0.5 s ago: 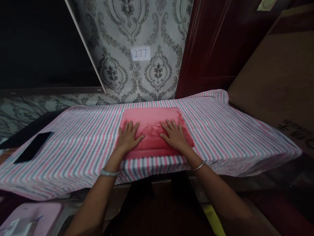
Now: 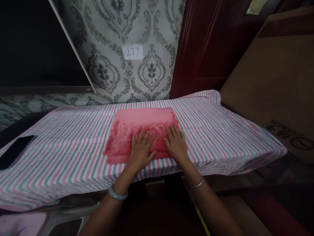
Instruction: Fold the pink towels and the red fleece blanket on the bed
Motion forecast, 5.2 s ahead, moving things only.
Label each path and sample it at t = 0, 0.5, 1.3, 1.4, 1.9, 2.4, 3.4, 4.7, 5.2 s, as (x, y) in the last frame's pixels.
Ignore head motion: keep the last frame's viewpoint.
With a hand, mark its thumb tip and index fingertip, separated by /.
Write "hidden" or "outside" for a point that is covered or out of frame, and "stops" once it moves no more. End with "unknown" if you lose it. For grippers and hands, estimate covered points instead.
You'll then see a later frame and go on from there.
left hand: (156, 151)/(155, 136) (165, 154)/(165, 137) (140, 124)/(139, 116) (141, 125)/(140, 117) (145, 143)/(147, 130) (122, 135)/(116, 128) (161, 157)/(163, 142) (130, 116)/(128, 110) (133, 115)/(130, 113)
right hand: (165, 138)/(166, 128) (160, 149)/(154, 143) (158, 150)/(153, 143) (158, 150)/(153, 143) (158, 151)/(153, 143) (158, 151)/(152, 144) (170, 116)/(170, 111) (152, 114)/(151, 108) (158, 112)/(159, 114)

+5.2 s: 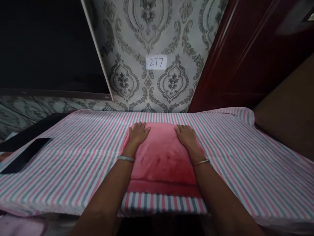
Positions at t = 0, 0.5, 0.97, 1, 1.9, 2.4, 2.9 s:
left hand: (148, 127)/(145, 123) (148, 126)/(145, 122) (148, 142)/(147, 130) (148, 147)/(148, 134) (136, 186)/(135, 161) (122, 179)/(132, 160) (122, 178)/(129, 161)
right hand: (176, 127)/(176, 128) (177, 127)/(177, 127) (182, 144)/(180, 135) (183, 149)/(181, 139) (193, 191)/(196, 165) (205, 188)/(197, 165) (204, 187)/(200, 165)

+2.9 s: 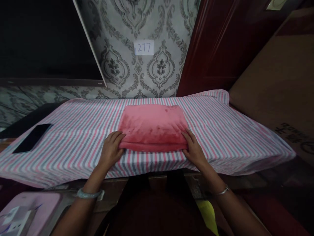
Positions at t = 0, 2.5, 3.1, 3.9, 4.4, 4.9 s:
pink-red fleece blanket: (153, 127) (151, 133) stops
left hand: (122, 147)/(126, 135) (127, 106)/(124, 107) (147, 116)/(146, 111) (136, 112)/(134, 110) (148, 129)/(146, 120) (157, 153)/(158, 139)
right hand: (185, 148)/(181, 132) (175, 106)/(176, 105) (159, 114)/(157, 111) (165, 111)/(165, 110) (160, 112)/(158, 108) (142, 120)/(139, 114)

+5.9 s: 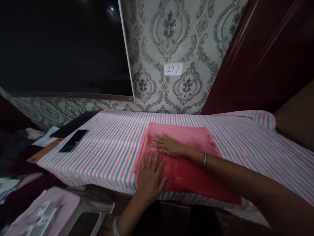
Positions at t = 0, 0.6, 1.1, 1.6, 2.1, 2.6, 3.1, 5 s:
pink-red fleece blanket: (183, 159) (183, 159) (183, 159) (183, 159) (183, 159) (183, 159) (178, 155) (201, 164)
left hand: (165, 174)/(165, 159) (164, 175)/(165, 159) (160, 171)/(164, 158) (200, 176)/(202, 160) (196, 178)/(201, 162) (196, 175)/(201, 161) (150, 147)/(146, 138) (173, 171)/(161, 153)
right hand: (157, 150)/(150, 145) (148, 130)/(146, 127) (151, 126)/(149, 119) (185, 142)/(179, 134) (183, 126)/(180, 125) unknown

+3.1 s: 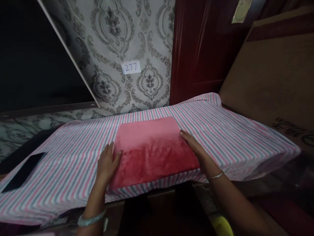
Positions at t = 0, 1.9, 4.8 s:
pink-red fleece blanket: (151, 150) (166, 152) hidden
left hand: (121, 152)/(117, 143) (142, 168)/(133, 154) unknown

